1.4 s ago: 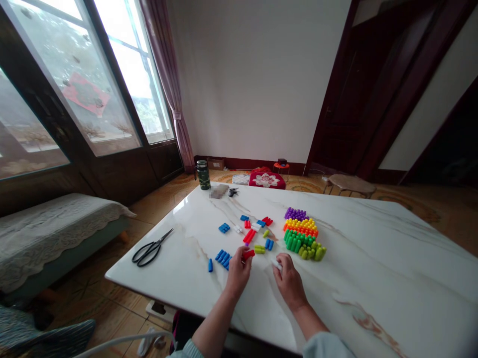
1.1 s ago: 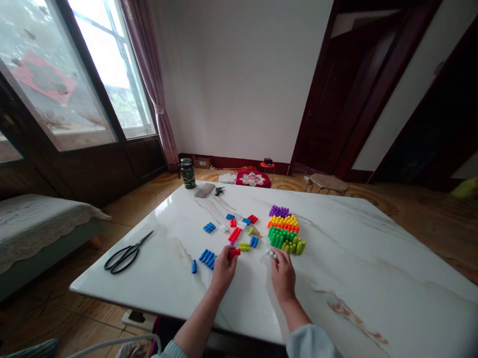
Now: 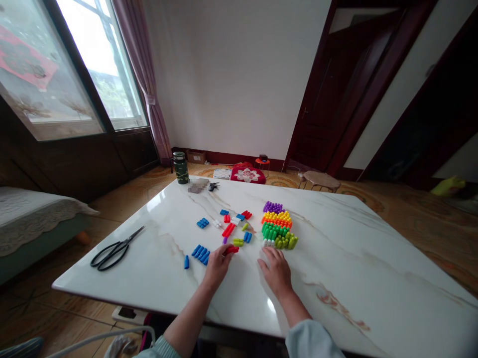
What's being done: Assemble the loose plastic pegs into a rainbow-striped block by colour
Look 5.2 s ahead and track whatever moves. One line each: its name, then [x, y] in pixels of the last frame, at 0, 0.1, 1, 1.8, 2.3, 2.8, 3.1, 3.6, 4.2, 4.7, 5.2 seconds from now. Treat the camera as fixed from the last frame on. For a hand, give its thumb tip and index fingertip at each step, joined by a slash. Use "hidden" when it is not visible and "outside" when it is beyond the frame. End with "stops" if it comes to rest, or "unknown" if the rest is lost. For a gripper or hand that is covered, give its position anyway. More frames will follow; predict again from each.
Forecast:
red two-peg block: [232, 250] [236, 250] [246, 244] stops
blue three-peg block: [205, 257] [205, 257] [209, 254] [243, 251] [253, 253] [260, 256] [278, 256] [281, 248] stops
blue three-peg block: [198, 252] [198, 252] [200, 247] [238, 260] [241, 256] [249, 261] [251, 260] [246, 255] [255, 259] [296, 252] [290, 251]
left hand: [233, 253]/[234, 247] [233, 254]/[237, 247] [212, 253]/[208, 244] [237, 245]/[243, 243] [239, 245]/[246, 245] [260, 260]/[261, 255] [261, 261]/[262, 253] [254, 251]/[255, 248] [253, 251]/[255, 244] [255, 252]/[256, 248] [254, 251]/[256, 249]
right hand: [262, 258]/[260, 248] [257, 258]/[256, 247] [248, 256]/[249, 247] [244, 255]/[245, 242] [249, 254]/[255, 252] [264, 258]/[258, 252] [281, 260]/[279, 257] [285, 251]/[286, 247] [254, 258]/[251, 255] [300, 251]/[297, 249] [295, 250]/[294, 245]

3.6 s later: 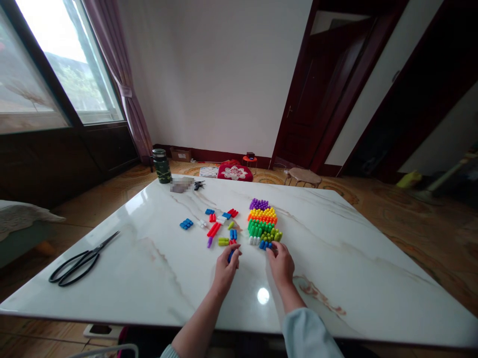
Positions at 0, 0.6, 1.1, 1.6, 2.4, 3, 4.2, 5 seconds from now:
blue three-peg block: [231, 255] [240, 258] [280, 247] [275, 246] stops
left hand: [239, 250]/[240, 246] [238, 249]/[240, 243] [240, 251]/[242, 247] [239, 250]/[241, 247] [228, 246]/[239, 244] [230, 244]/[239, 245] [230, 245]/[240, 246] [240, 251]/[242, 250]
right hand: [270, 247]/[271, 243] [238, 257]/[236, 254] [284, 246]/[282, 244] [280, 245]/[279, 241] [235, 272]/[227, 266] [290, 245]/[286, 241] [284, 248]/[282, 242] [251, 261]/[249, 265]

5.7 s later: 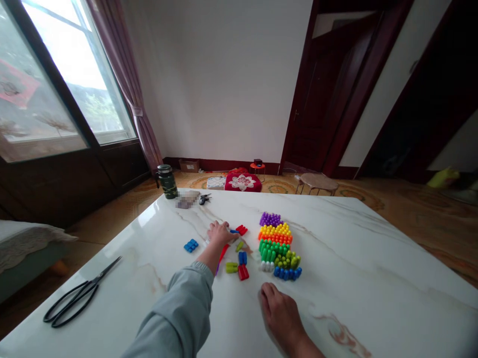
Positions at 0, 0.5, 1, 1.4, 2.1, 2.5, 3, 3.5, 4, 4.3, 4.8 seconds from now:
blue two-peg block: hidden hidden hidden hidden [240, 292] [248, 305] [247, 303] [246, 300] [250, 302] [272, 290] [282, 294]
blue two-peg block: [234, 232] [231, 230] [227, 229] [229, 228] [250, 281] [261, 301] [305, 284] [299, 277] [298, 281] stops
left hand: [239, 236]/[230, 228] [229, 228]/[231, 226] [230, 231]/[225, 221] [229, 232]/[230, 225] [251, 287]/[251, 276] [256, 304]/[259, 297] [258, 301]/[258, 295] [255, 293]/[256, 294] [246, 285]/[250, 283] [249, 286]/[252, 284] [250, 287]/[253, 287]
right hand: [265, 293]/[262, 298] [265, 293]/[263, 298] [266, 294]/[262, 296] [266, 294]/[263, 297] [264, 293]/[263, 296] [264, 298]/[260, 296] [309, 282]/[305, 275] [303, 278]/[305, 269] [247, 303]/[247, 293] [272, 291]/[272, 283] [289, 300]/[282, 289]

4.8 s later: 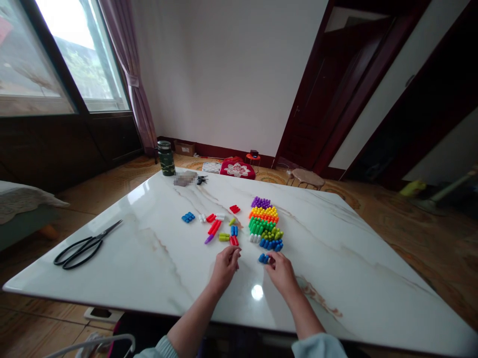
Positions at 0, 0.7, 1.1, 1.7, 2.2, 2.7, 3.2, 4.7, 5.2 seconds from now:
blue two-peg block: [264, 259] [245, 257] [247, 254] [271, 251] stops
blue three-peg block: [188, 217] [188, 217] [188, 217] [188, 217] [188, 217] [188, 217] [188, 217] [234, 267] [241, 259]
blue two-peg block: [234, 231] [234, 231] [234, 231] [234, 231] [234, 231] [234, 231] [234, 231] hidden [223, 259]
left hand: [239, 250]/[241, 252] [244, 254]/[247, 252] [244, 258]/[242, 254] [244, 257]/[243, 257] [244, 256]/[243, 258] [243, 256]/[243, 258] [235, 253]/[237, 251] [236, 231]/[240, 228] [230, 254]/[232, 252]
right hand: [269, 264]/[265, 256] [250, 254]/[244, 251] [246, 256]/[248, 254] [273, 252]/[275, 252] [266, 260]/[265, 252] [266, 258]/[267, 250] [249, 256]/[247, 257] [239, 264]/[242, 250] [240, 260]/[240, 260]

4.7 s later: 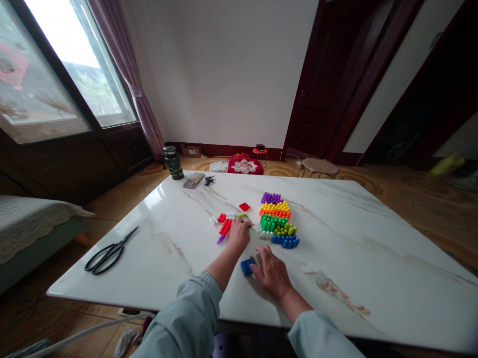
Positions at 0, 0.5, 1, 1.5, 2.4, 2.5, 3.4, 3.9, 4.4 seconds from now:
blue three-peg block: [248, 266] [255, 258] [276, 248] [275, 244] stops
blue two-peg block: hidden [236, 258] [238, 258] [239, 260] [241, 260] [241, 261] [285, 251] [291, 247] [290, 248]
left hand: [247, 229]/[251, 226] [243, 253]/[245, 251] [245, 255]/[248, 255] [245, 255]/[248, 256] [238, 247]/[246, 247] [237, 247]/[245, 246] [248, 259]/[252, 259] [247, 258]/[251, 259] [233, 251]/[239, 245]
right hand: [253, 263]/[255, 249] [253, 259]/[254, 259] [280, 250]/[276, 244] [274, 259]/[271, 255] [261, 259]/[258, 246] [253, 263]/[249, 247] [287, 254]/[287, 249] [294, 251]/[296, 247] [261, 257]/[259, 260]

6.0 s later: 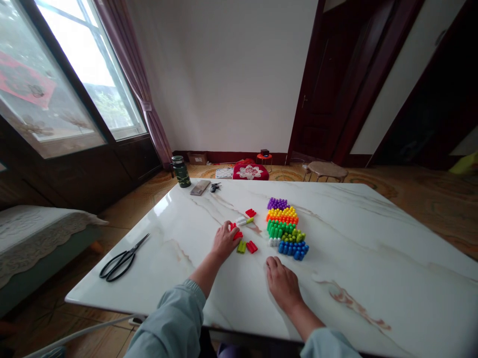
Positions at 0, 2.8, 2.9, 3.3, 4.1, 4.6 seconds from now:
red two-peg block: [252, 247] [268, 253] [265, 248] stops
long red peg block: [238, 235] [270, 266] [268, 261] [266, 265] [261, 266] [264, 259]
small red peg block: [232, 227] [251, 251] [253, 251] [251, 247] stops
left hand: [241, 237]/[240, 232] [254, 256]/[253, 246] [255, 256]/[253, 248] [259, 261]/[260, 259] [260, 261]/[263, 257] [260, 265]/[264, 262]
right hand: [270, 266]/[268, 268] [273, 249]/[272, 251] [271, 245]/[271, 250] [272, 249]/[272, 256] [265, 254]/[264, 256] [266, 257]/[267, 250]

